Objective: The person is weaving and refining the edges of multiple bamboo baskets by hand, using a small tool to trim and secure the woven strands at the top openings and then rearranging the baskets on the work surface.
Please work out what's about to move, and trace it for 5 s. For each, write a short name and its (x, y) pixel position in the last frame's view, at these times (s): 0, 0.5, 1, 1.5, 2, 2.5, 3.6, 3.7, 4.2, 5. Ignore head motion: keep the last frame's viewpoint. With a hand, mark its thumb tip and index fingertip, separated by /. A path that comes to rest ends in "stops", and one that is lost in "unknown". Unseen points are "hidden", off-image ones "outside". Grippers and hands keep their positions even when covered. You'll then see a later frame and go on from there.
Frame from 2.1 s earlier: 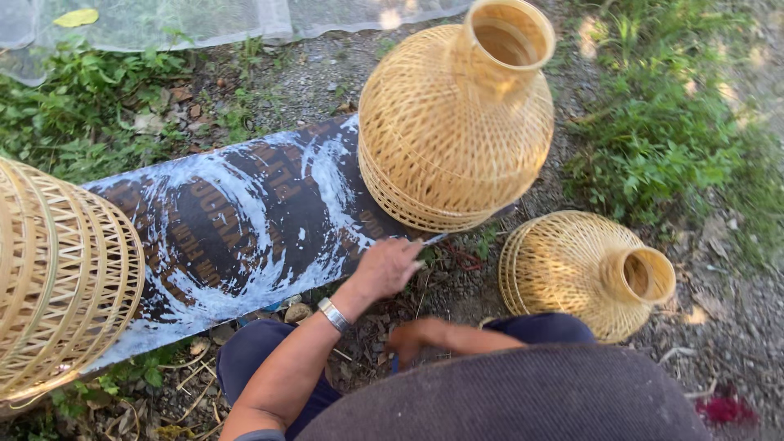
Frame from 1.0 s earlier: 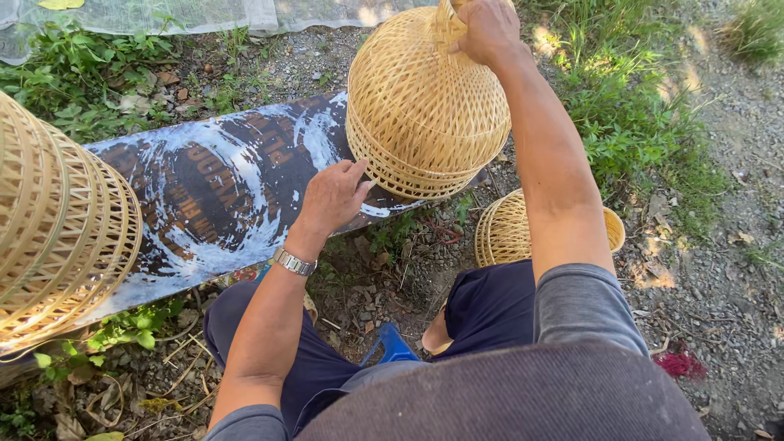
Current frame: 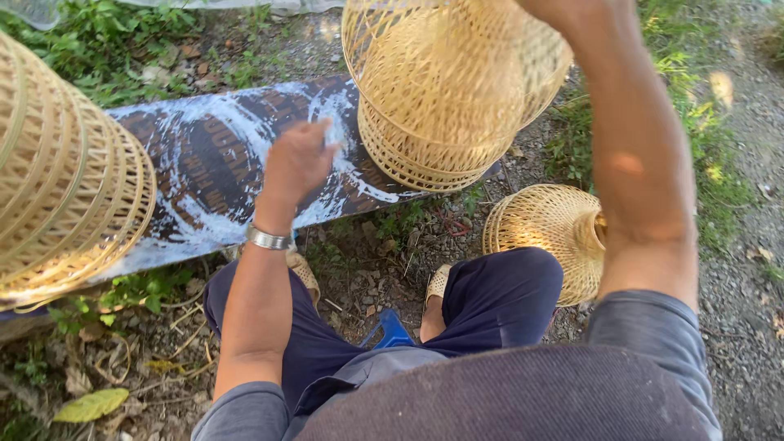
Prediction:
woven bamboo basket with narrow neck: (375, 87) (260, 92) (265, 132) (261, 134) (259, 134) (256, 134) (245, 135) (244, 134) (250, 137) (253, 140)
left hand: (336, 144)/(328, 120) (139, 117)/(115, 80) (211, 119)/(172, 93) (278, 112)/(264, 86) (268, 104)/(261, 96) (259, 108)/(252, 102) (253, 104)/(245, 101) (253, 103)/(246, 97) (248, 109)/(246, 104) (250, 110)/(246, 111)

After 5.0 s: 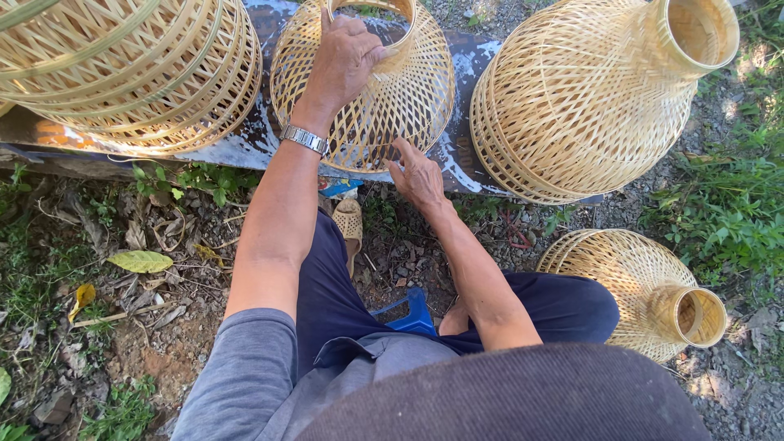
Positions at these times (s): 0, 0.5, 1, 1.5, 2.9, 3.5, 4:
left hand: (383, 54)/(378, 55) (390, 62)/(389, 53) (401, 61)/(396, 66) (393, 63)/(394, 57) stops
right hand: (389, 164)/(397, 144) (373, 181)/(384, 159) (366, 180)/(370, 151) (385, 193)/(392, 171) (397, 194)/(406, 171) (396, 170)/(406, 148) (408, 171)/(419, 149)

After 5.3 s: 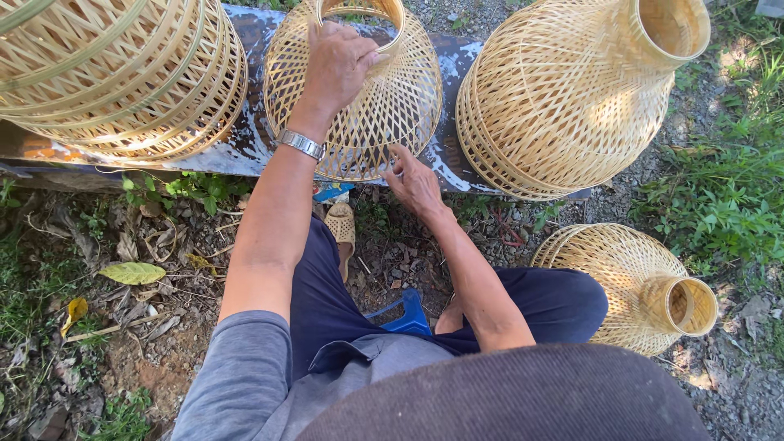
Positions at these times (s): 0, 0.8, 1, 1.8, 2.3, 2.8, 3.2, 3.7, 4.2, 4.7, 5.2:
right hand: (384, 174)/(393, 148) (364, 172)/(373, 150) (344, 216)/(347, 185) (397, 156)/(405, 131) (388, 156)/(393, 129) (387, 157)/(393, 131) (380, 186)/(389, 158) (387, 171)/(397, 146) (374, 162)/(381, 138) (368, 179)/(376, 149) (395, 175)/(406, 153)

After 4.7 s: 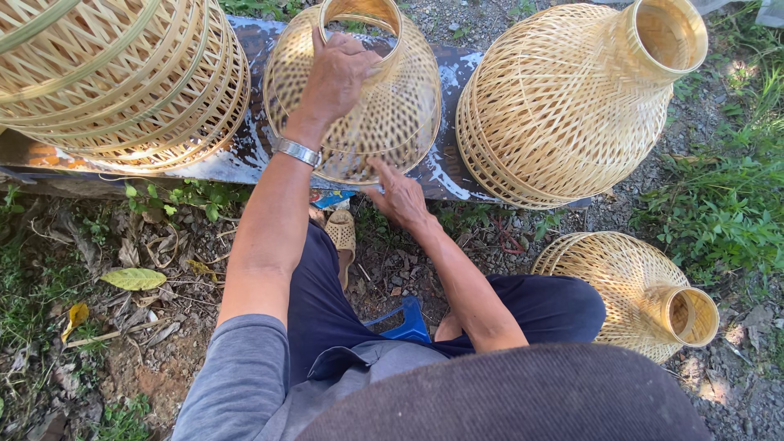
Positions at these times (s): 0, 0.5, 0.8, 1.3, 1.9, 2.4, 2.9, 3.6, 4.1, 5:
woven bamboo basket with narrow neck: (358, 94) (361, 95) (364, 93) (364, 93) (359, 92) (362, 92) (358, 91) (358, 89) (354, 92) (363, 69)
left hand: (373, 66)/(380, 62) (368, 69)/(373, 61) (379, 67)/(375, 57) (375, 64)/(373, 55) (361, 64)/(371, 58) (361, 62)/(360, 55) (360, 62)/(359, 55) (361, 60)/(361, 53) (300, 38)/(293, 6) (227, 8)/outside
right hand: (367, 189)/(375, 159) (394, 185)/(404, 163) (378, 176)/(386, 148) (375, 171)/(383, 147) (384, 205)/(391, 186) (376, 178)/(379, 149) (362, 181)/(364, 152) (360, 178)/(362, 150) (380, 190)/(386, 172) (381, 33)/(388, 37)

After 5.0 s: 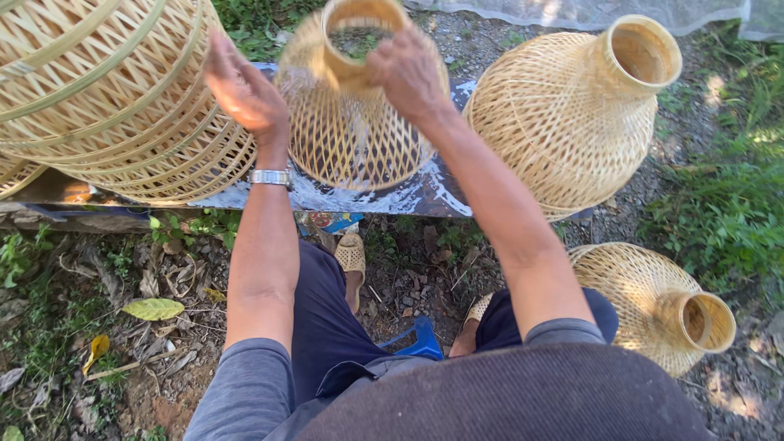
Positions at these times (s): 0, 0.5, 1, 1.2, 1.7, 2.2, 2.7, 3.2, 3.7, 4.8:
woven bamboo basket with narrow neck: (359, 98) (518, 144) outside outside (749, 328) (738, 313) (650, 291) stops
woven bamboo basket with narrow neck: (566, 118) (566, 118) (566, 118) (566, 118) (566, 118) (566, 118) (566, 118) (588, 128) (571, 127) hidden
left hand: (236, 52)/(214, 29) (292, 69)/(278, 31) (316, 78)/(317, 35) (371, 100)/(381, 68) (388, 138)/(391, 116) (388, 147)/(390, 131) (399, 146)/(399, 126) (396, 157)/(394, 136) (390, 160)/(389, 138) (305, 86)/(293, 63)

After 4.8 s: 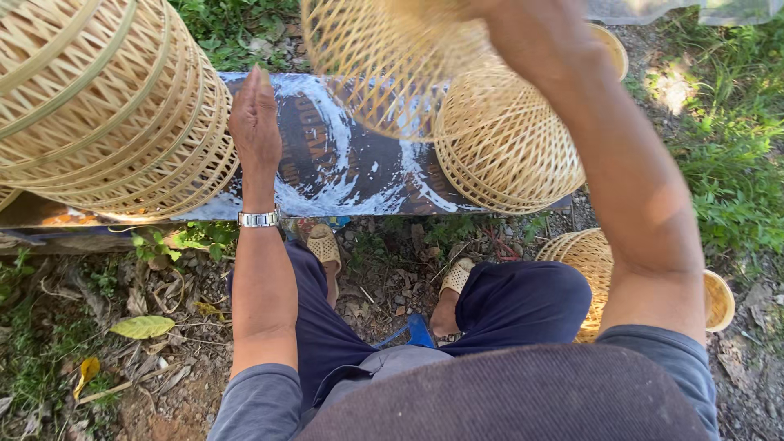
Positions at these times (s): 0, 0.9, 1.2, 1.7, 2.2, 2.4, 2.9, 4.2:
left hand: (271, 90)/(257, 67) (364, 113)/(358, 78) (365, 109)/(363, 94) (366, 109)/(362, 103) (364, 110)/(360, 108) (364, 110)/(361, 108) (360, 113)/(360, 106) (352, 110)/(352, 99)

